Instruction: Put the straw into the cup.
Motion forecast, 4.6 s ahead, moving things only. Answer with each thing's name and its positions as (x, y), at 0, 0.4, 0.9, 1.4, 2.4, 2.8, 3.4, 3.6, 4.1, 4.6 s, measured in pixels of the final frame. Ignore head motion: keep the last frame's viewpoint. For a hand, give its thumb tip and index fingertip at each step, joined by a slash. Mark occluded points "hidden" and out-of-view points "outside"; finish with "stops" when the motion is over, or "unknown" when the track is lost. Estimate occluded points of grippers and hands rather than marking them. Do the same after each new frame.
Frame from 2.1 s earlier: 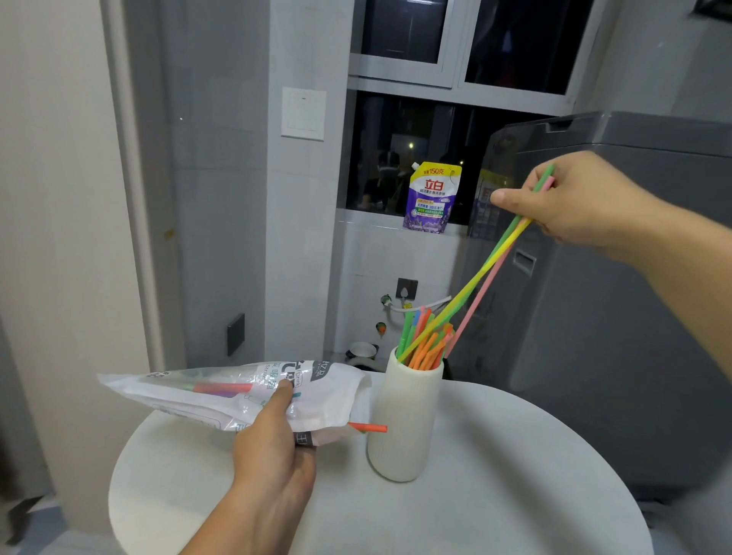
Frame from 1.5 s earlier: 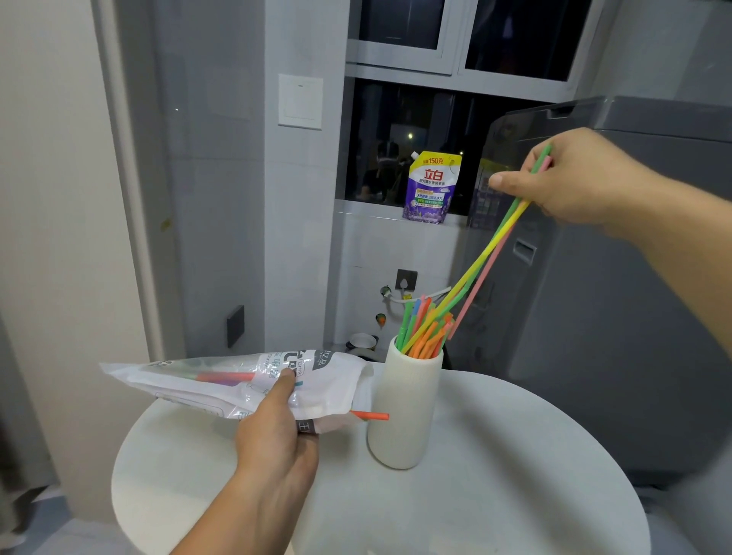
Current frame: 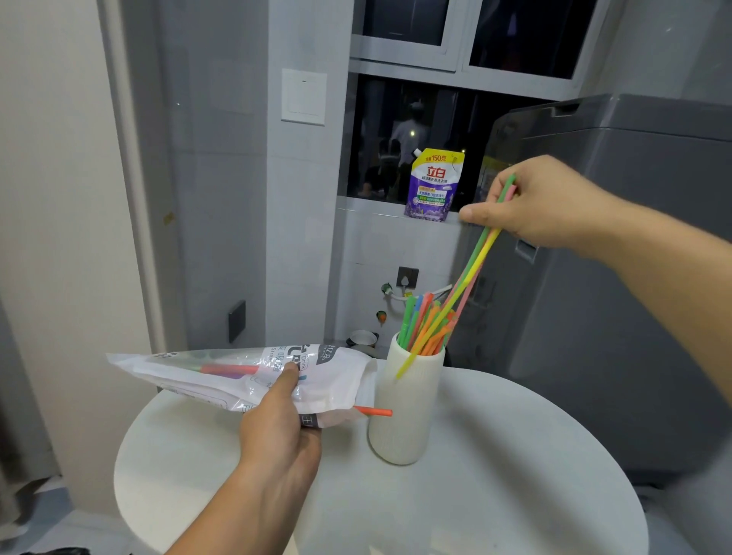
bunch of green, yellow and pink straws: (463, 280) (441, 323) (434, 342) (430, 346) (433, 349) (426, 352) (525, 304) (560, 296) (538, 303) (459, 331)
pink straw: (467, 293) (454, 310) (464, 309) (461, 321) (458, 377) stops
right hand: (461, 209)/(491, 219) (432, 277)/(464, 282) (437, 306)/(461, 303) (451, 297)/(468, 298) (451, 299)/(470, 304) (438, 304)/(451, 308) (576, 222)/(583, 231) (629, 194)/(621, 199) (595, 202)/(590, 204) (472, 260)/(475, 267)

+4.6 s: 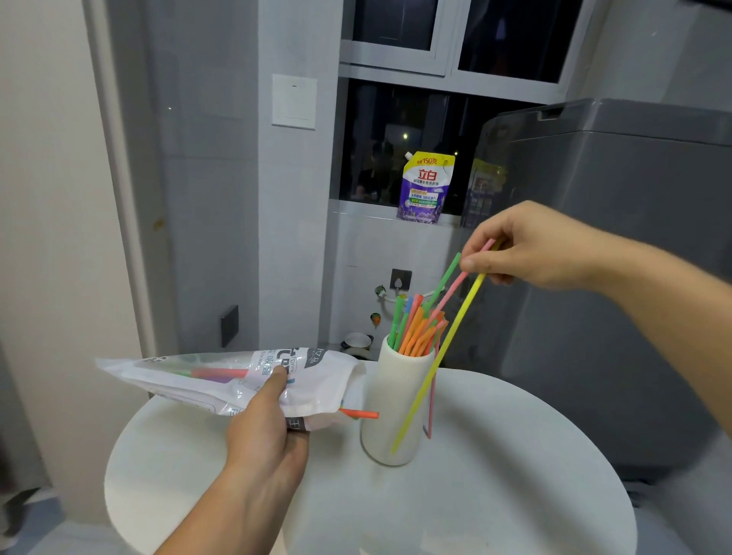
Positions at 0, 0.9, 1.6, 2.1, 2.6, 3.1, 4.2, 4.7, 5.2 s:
white and clear plastic straw bag: (245, 381) (245, 382) (248, 383) (248, 382) (248, 382) (255, 385) (265, 387) stops
bunch of green, yellow and pink straws: (447, 332) (515, 233) (472, 256) (432, 305) (414, 327) (414, 327) hidden hidden hidden
pink straw: (433, 378) (433, 378) (433, 378) (433, 378) (433, 378) (433, 378) (538, 266) (501, 273) (499, 275)
left hand: (291, 363)/(293, 358) (294, 365)/(294, 358) (297, 368)/(295, 360) (296, 368)/(298, 363) (296, 368)/(299, 363) (303, 372)/(303, 367) (308, 376)/(307, 370) (299, 374)/(301, 371) (305, 378)/(306, 373)
right hand: (458, 262)/(461, 269) (554, 147)/(577, 123) (482, 192)/(494, 182) (430, 249)/(425, 245) (419, 294)/(411, 261) (452, 343)/(439, 339) (537, 229)/(546, 225) (507, 248)/(516, 241) (500, 253)/(509, 244)

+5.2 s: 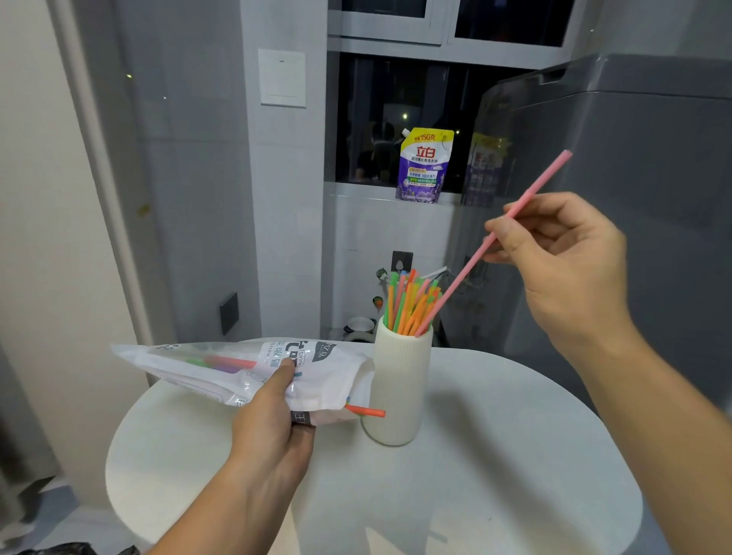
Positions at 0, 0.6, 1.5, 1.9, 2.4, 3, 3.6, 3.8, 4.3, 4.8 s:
white and clear plastic straw bag: (254, 372) (254, 372) (255, 371) (255, 371) (240, 335) (263, 343) (272, 373) (270, 377) (264, 378) (247, 377)
pink straw: (492, 240) (503, 240) (432, 294) (424, 293) hidden hidden hidden hidden hidden hidden
pair of thick pink and purple straws: hidden hidden (234, 363) (233, 362) (229, 315) (330, 380) (406, 379) (406, 370) (400, 358) (467, 312)
bunch of multicolored straws: hidden hidden hidden hidden hidden hidden (412, 406) (414, 404) (405, 390) (380, 370)
left hand: (299, 361)/(301, 356) (298, 360)/(300, 355) (298, 357)/(300, 353) (299, 355)/(301, 351) (310, 336)/(302, 324) (328, 352)/(323, 333) (330, 360)/(329, 348) (328, 361)/(329, 351) (318, 358)/(321, 350) (298, 354)/(302, 348)
right hand: (496, 221)/(505, 209) (510, 223)/(521, 212) (453, 259)/(444, 251) (437, 290)/(430, 265) (423, 370)/(378, 390) (419, 381)/(390, 405) (430, 360)/(410, 376) (440, 351)/(419, 362) (441, 336)/(431, 359) (547, 270)/(526, 291)

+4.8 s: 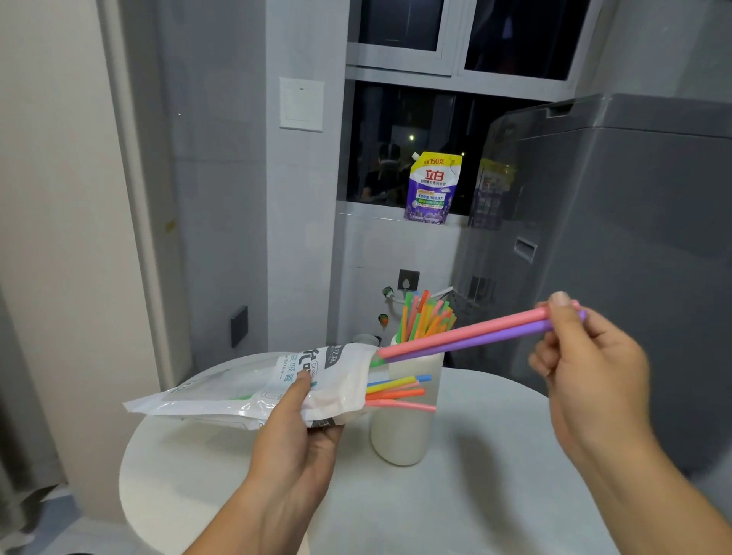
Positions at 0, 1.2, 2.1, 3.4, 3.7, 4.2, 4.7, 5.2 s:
white and clear plastic straw bag: (265, 390) (270, 387) (274, 387) (276, 387) (274, 387) (265, 382) (258, 372) (268, 375)
pair of thick pink and purple straws: (480, 334) (501, 259) (455, 271) (441, 305) (440, 307) stops
left hand: (315, 369)/(317, 364) (315, 370)/(315, 362) (319, 370)/(317, 363) (324, 370)/(323, 365) (322, 370)/(322, 365) (314, 364)/(316, 357) (315, 355)/(309, 343) (322, 359)/(313, 346)
right hand: (558, 297)/(538, 316) (550, 197)/(539, 230) (463, 221)/(465, 239) (435, 258)/(430, 265) (410, 297)/(408, 273) (473, 269)/(457, 290) (416, 373)/(411, 376) (422, 376)/(418, 373)

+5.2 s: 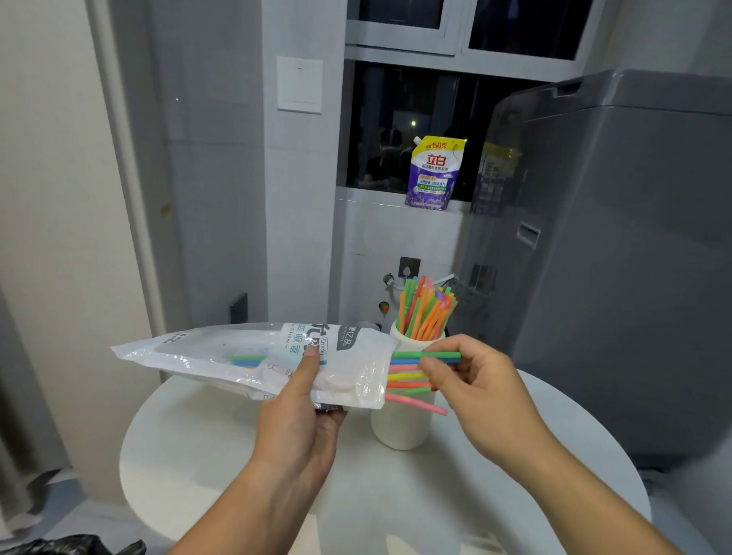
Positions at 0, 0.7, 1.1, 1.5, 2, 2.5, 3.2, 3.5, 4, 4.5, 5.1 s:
white and clear plastic straw bag: (265, 360) (280, 362) (279, 365) (283, 368) (264, 367) (263, 369) (275, 368) stops
bunch of multicolored straws: (405, 371) (412, 367) (409, 355) (415, 354) (470, 317) (528, 268) (509, 200) (502, 195) (486, 205) (467, 212) (453, 234)
left hand: (320, 344)/(312, 332) (331, 347)/(325, 334) (326, 347)/(322, 339) (332, 350)/(332, 341) (310, 346)/(314, 342) (302, 348)/(306, 341) (314, 349)/(318, 344) stops
right hand: (422, 362)/(418, 358) (431, 341)/(417, 355) (446, 325)/(439, 349) (440, 320)/(435, 343) (517, 270)/(508, 295) (603, 200)/(600, 230) (542, 111)/(546, 127) (524, 107)/(537, 135) (504, 110)/(532, 135) (468, 116)/(494, 145) (451, 151)/(463, 174)

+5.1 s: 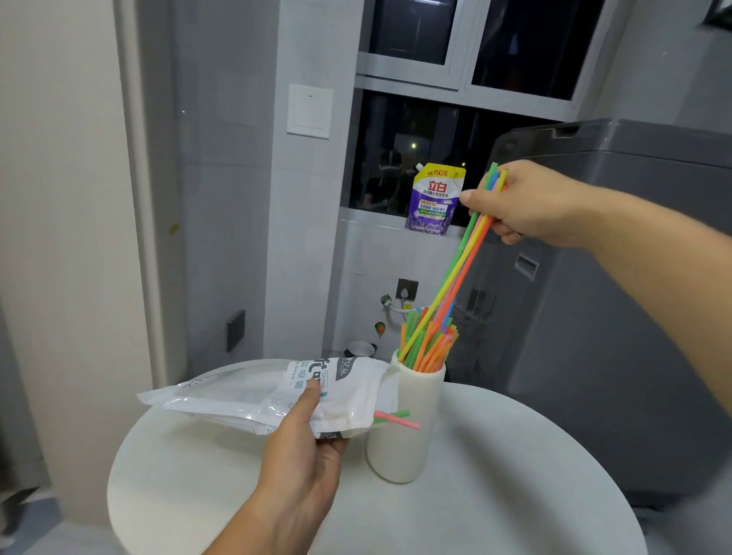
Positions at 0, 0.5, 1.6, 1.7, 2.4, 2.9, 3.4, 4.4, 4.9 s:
bunch of multicolored straws: (457, 270) (454, 272) (448, 274) (446, 275) (447, 283) (436, 314) (428, 326) (433, 317) (485, 255)
right hand: (459, 192)/(469, 213) (449, 188)/(465, 201) (434, 194)/(461, 206) (433, 195)/(458, 208) (444, 206)/(455, 223) (430, 264)/(453, 285) (420, 287)/(439, 309) (463, 234)/(440, 257) (569, 100)/(522, 169)

